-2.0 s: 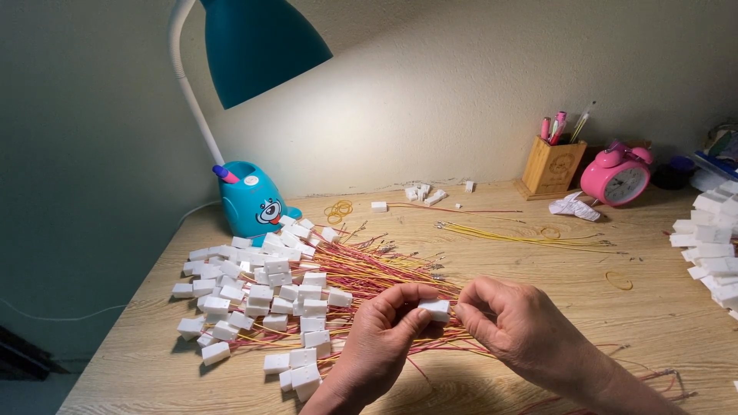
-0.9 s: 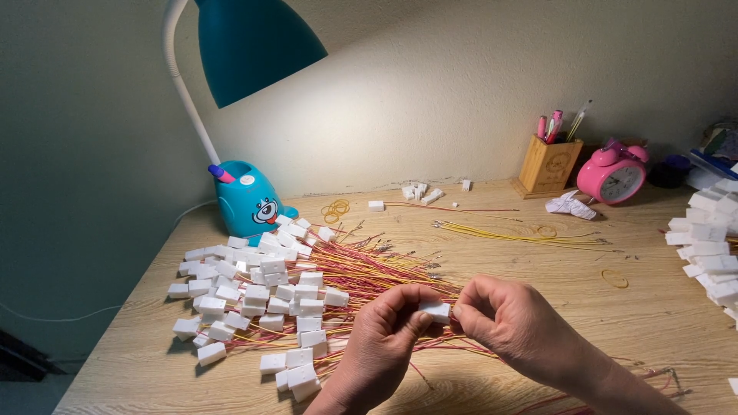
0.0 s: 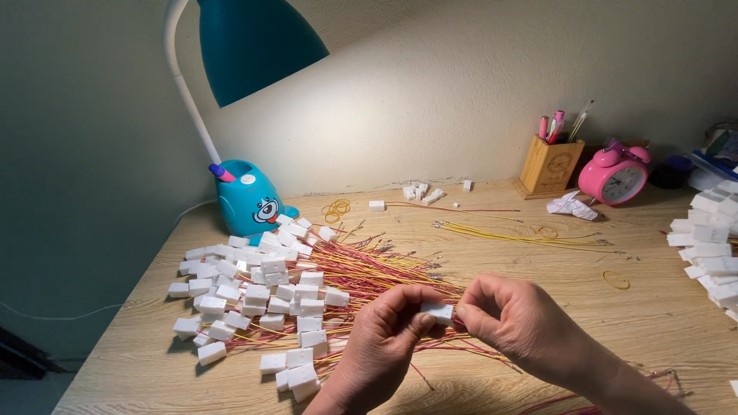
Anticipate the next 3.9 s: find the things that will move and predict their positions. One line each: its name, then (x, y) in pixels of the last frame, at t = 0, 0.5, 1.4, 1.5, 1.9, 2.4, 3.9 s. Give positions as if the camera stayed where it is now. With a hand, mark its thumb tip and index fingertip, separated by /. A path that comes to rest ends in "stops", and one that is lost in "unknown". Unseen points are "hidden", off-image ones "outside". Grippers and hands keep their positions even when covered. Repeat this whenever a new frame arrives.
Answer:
white connector with red and yellow wires: (437, 312) (436, 311) (435, 312) (433, 315) (409, 300) (414, 308) (313, 277)
left hand: (436, 312)/(443, 301) (435, 312)/(439, 302) (434, 314)/(437, 301) (432, 316)/(436, 302) (407, 301)/(412, 286) (411, 309)/(414, 298) (311, 295)/(316, 282)
right hand: (456, 311)/(465, 327) (457, 311)/(466, 326) (451, 309)/(459, 325) (446, 312)/(455, 332) (427, 294)/(429, 304) (429, 306)/(432, 318) (472, 296)/(470, 298)

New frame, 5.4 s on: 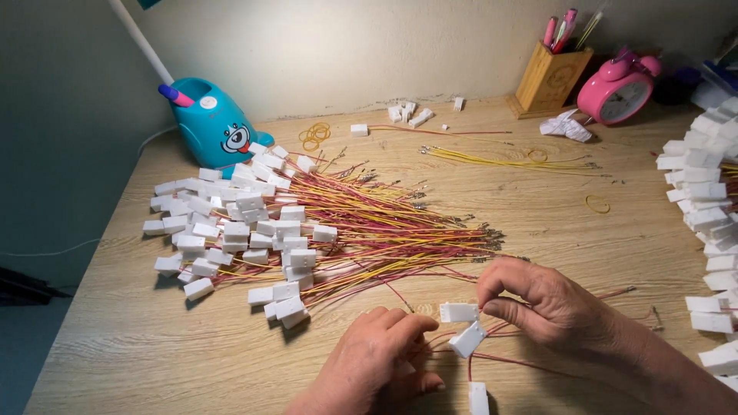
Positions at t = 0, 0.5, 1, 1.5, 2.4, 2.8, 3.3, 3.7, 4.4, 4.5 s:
white connector with red wire: (458, 312) (457, 327) (456, 226) (405, 189) (420, 200) (428, 209) (413, 214) stops
yellow wire: hidden hidden hidden hidden hidden hidden hidden (540, 160) (542, 142) (547, 136)
left hand: (445, 384)/(434, 331) (439, 315)/(448, 317) (457, 279)/(442, 228) (402, 187)/(408, 182) (413, 204)/(414, 183) (416, 208)/(426, 198) (412, 216)/(418, 201) stops
right hand: (484, 304)/(484, 311) (491, 298)/(485, 301) (494, 225)/(501, 239) (515, 186)/(519, 199) (445, 197)/(445, 206) (449, 204)/(449, 203) (493, 215)/(495, 221) (452, 157)/(453, 157) (460, 132)/(468, 139) (474, 123)/(482, 129)

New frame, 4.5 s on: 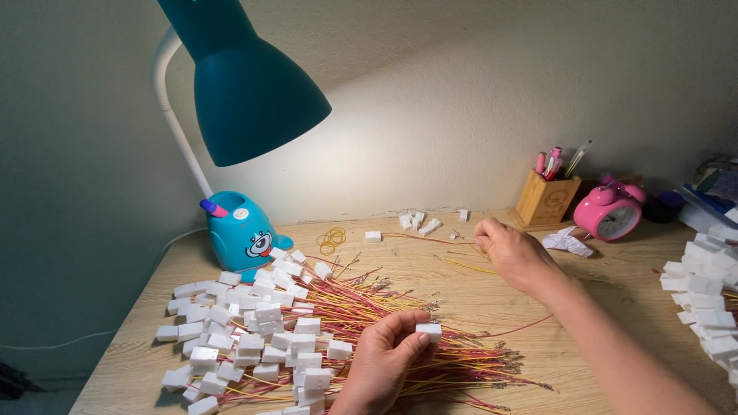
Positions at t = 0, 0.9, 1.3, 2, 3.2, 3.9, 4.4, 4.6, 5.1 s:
white connector with red wire: (428, 332) (426, 330) (425, 330) (428, 333) (430, 335) (434, 336) (437, 339) stops
yellow wire: (548, 256) (546, 284) (533, 322) (535, 333) (546, 338) (540, 358) (541, 373) (542, 373) (531, 367)
left hand: (428, 335)/(431, 319) (425, 332)/(427, 313) (424, 332)/(426, 315) (426, 334)/(428, 319) (429, 338)/(430, 319) (433, 341)/(435, 324) (438, 342)/(439, 328) stops
right hand: (478, 239)/(486, 245) (473, 286)/(475, 290) (470, 322)/(479, 335) (477, 330)/(479, 334) (479, 334)/(484, 340) (465, 339)/(470, 341) (460, 341)/(465, 348) (458, 340)/(464, 347) (457, 341)/(461, 354)

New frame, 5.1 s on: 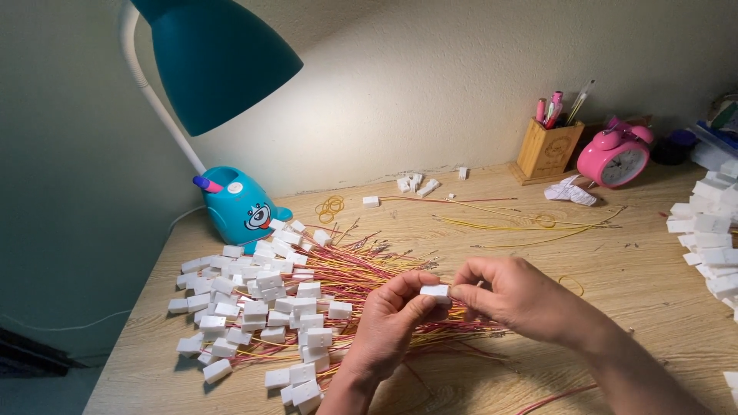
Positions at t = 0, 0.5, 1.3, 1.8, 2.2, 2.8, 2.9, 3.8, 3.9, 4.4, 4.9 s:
white connector with red wire: (435, 294) (303, 284) hidden hidden hidden hidden hidden hidden hidden hidden hidden
white connector with red wire: hidden hidden outside (464, 410) (468, 341) (443, 290) (442, 291) (428, 292) stops
yellow wire: (525, 311) (412, 289) hidden hidden hidden hidden hidden hidden hidden hidden hidden
yellow wire: hidden hidden hidden hidden hidden hidden hidden (542, 231) (542, 233) (534, 259) (531, 278)
left hand: (434, 296)/(437, 283) (300, 289)/(308, 276) (406, 319)/(412, 295) (449, 320)/(468, 328) (437, 304)/(482, 346) (440, 307)/(445, 275) (439, 307)/(444, 275) (425, 299)/(426, 276) stops
right hand: (451, 292)/(455, 304) (477, 285)/(491, 300) outside (506, 395)/(507, 394) (530, 298)/(531, 310) (488, 283)/(485, 276) (482, 285)/(483, 281) (485, 241)/(492, 243) (486, 243)/(497, 247) (473, 269)/(474, 271) (472, 286)/(476, 287)

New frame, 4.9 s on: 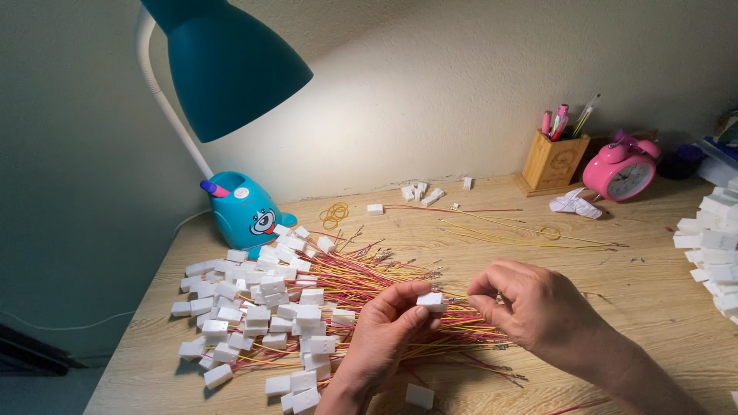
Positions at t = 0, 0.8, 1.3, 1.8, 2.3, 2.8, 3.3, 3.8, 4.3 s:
yellow wire: (536, 294) (539, 306) (539, 317) (538, 319) (537, 317) (537, 321) (535, 329) stops
right hand: (476, 300)/(480, 301) (467, 309)/(473, 315) (457, 305)/(465, 306) (456, 307)/(464, 308) (456, 308)/(458, 305) (460, 302)/(467, 308) (458, 311)/(458, 313) (453, 304)/(456, 313) (457, 307)/(461, 316)

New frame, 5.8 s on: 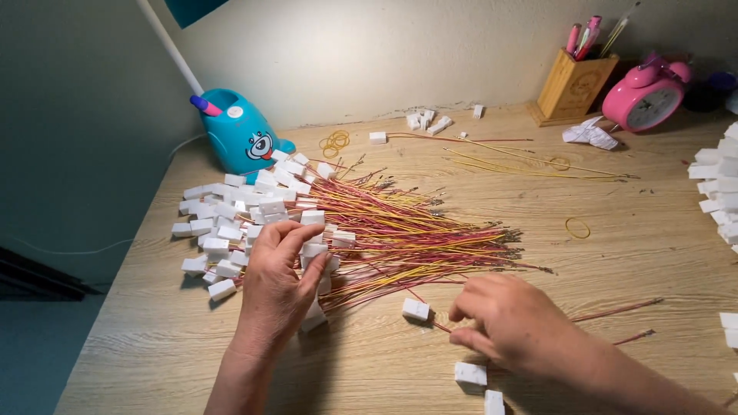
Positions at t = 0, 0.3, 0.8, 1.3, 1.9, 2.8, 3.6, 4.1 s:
white connector with red wire: (416, 309) (406, 324) (410, 247) (448, 195) (445, 192) (428, 209) stops
yellow wire: hidden hidden hidden hidden hidden (542, 160) (549, 158) (533, 206)
left hand: (326, 254)/(321, 223) (385, 282)/(388, 265) (420, 257)/(428, 233) (467, 216)/(462, 180) (432, 203)/(439, 184) (427, 211)/(432, 210) (420, 208)/(429, 200) (427, 207)/(433, 198)
right hand: (449, 339)/(457, 322) (447, 331)/(456, 329) (505, 281)/(498, 278) (481, 190)/(486, 204) (478, 198)/(483, 203) (519, 202)/(537, 212) (481, 149)/(488, 154) (471, 210)/(479, 215)

